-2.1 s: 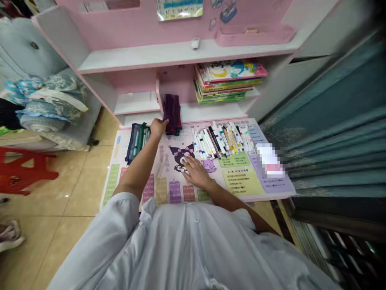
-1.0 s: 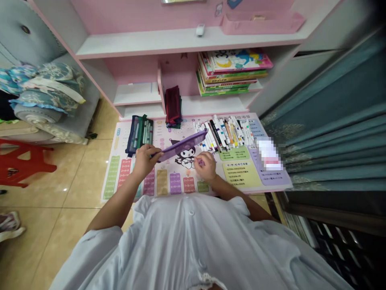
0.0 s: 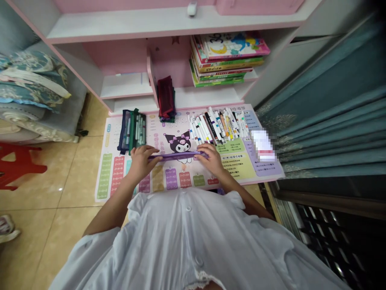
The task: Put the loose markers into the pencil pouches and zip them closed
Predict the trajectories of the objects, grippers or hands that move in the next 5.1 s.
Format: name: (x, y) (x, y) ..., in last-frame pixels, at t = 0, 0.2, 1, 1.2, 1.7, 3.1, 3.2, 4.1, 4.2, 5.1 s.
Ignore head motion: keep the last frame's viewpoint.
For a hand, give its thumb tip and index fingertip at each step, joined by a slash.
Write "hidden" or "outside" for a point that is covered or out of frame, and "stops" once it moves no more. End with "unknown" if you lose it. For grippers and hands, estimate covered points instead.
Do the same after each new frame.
left hand: (160, 156)/(160, 153) (179, 154)/(180, 152) (194, 152)/(195, 155) (193, 153)/(194, 156) (191, 153)/(193, 156) (185, 153)/(187, 157) (185, 153)/(186, 156) (177, 154)/(177, 157) (176, 154)/(176, 157) (163, 152)/(164, 156)

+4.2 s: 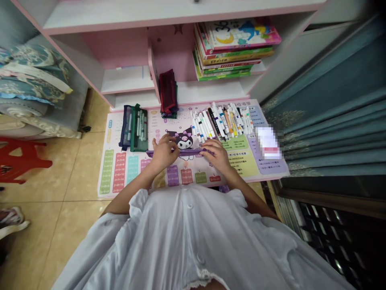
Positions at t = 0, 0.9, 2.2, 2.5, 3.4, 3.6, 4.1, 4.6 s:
purple mesh pencil pouch: (180, 152) (179, 152) (177, 152) (178, 153) (180, 151) (178, 152) (174, 145) (174, 146)
left hand: (177, 150)/(178, 154) (165, 149)/(165, 153) (152, 151)/(151, 156) (148, 151)/(148, 155) (170, 153)/(169, 155) (171, 151)/(168, 156) (170, 147)/(169, 153) (172, 146)/(170, 152)
right hand: (200, 151)/(199, 150) (202, 151)/(201, 149) (202, 150)/(202, 149) (203, 150)/(202, 149) (199, 147)/(196, 146) (197, 140)/(199, 133) (179, 146)/(181, 149) (195, 134)/(197, 134)

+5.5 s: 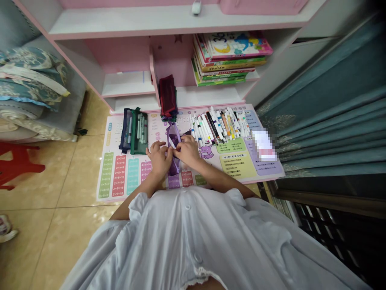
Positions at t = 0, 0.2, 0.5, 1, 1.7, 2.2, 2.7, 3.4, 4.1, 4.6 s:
white marker with blue band: hidden hidden hidden (193, 125) (172, 141) (170, 143) hidden hidden hidden hidden
white marker with green band: hidden (188, 123) (188, 123) (188, 123) (188, 123) (188, 123) (188, 123) (179, 133) (171, 141) hidden
right hand: (172, 149)/(176, 151) (171, 148)/(174, 150) (187, 134)/(189, 134) (190, 135)/(192, 134) (176, 150)/(179, 154) (171, 152)/(174, 152) (179, 135)/(182, 136) (179, 146)/(182, 149) (169, 151)/(174, 153) (194, 138)/(196, 138)

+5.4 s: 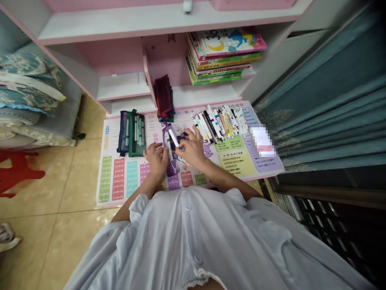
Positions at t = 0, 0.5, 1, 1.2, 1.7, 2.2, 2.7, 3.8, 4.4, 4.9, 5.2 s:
white marker: hidden hidden (198, 125) (198, 125) (198, 127) (170, 148) (169, 147) hidden hidden hidden hidden
white marker with green band: hidden hidden hidden (195, 128) (195, 128) (195, 128) (195, 128) (181, 133) (170, 144) (169, 145) hidden
right hand: (177, 148)/(180, 150) (168, 150)/(172, 150) (192, 135)/(195, 133) (199, 134)/(201, 135) (196, 137)/(197, 138) (172, 149)/(175, 151) (169, 146)/(172, 150) (182, 141)/(183, 139) (171, 152)/(175, 153) (167, 152)/(171, 152) (177, 140)/(178, 141)

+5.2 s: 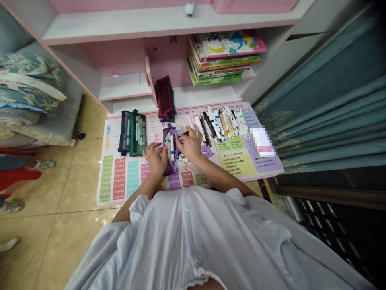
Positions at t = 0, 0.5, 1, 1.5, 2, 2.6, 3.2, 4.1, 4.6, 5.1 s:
purple mesh pencil pouch: (171, 149) (171, 149) (170, 149) (170, 149) (169, 149) (171, 151) (175, 156) (182, 153) (185, 152) (185, 153)
white marker with pink band: (190, 123) (190, 124) (182, 133) (170, 142) hidden hidden hidden hidden hidden hidden
left hand: (164, 148)/(166, 153) (164, 148)/(166, 154) (163, 148)/(166, 152) (161, 147)/(165, 152) (161, 147)/(164, 152) (164, 149)/(165, 152) (173, 155)/(173, 155) (158, 155)/(158, 154) stops
right hand: (177, 140)/(179, 141) (190, 134)/(192, 132) (186, 142)/(187, 144) (169, 150)/(173, 150) (181, 150)/(173, 145) (177, 152)/(176, 154) (179, 156)/(176, 159) (170, 158)/(171, 154) (161, 156)/(161, 154) (162, 153)/(163, 156)

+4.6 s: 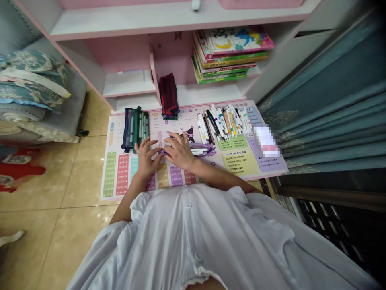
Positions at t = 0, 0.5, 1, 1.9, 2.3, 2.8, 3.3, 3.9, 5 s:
right hand: (165, 153)/(164, 151) (166, 150)/(166, 153) (169, 149)/(168, 152) (173, 148)/(173, 152) (176, 148)/(176, 153) (180, 148)/(180, 153) (185, 148)/(185, 152) (191, 146)/(191, 151) (203, 143)/(203, 147)

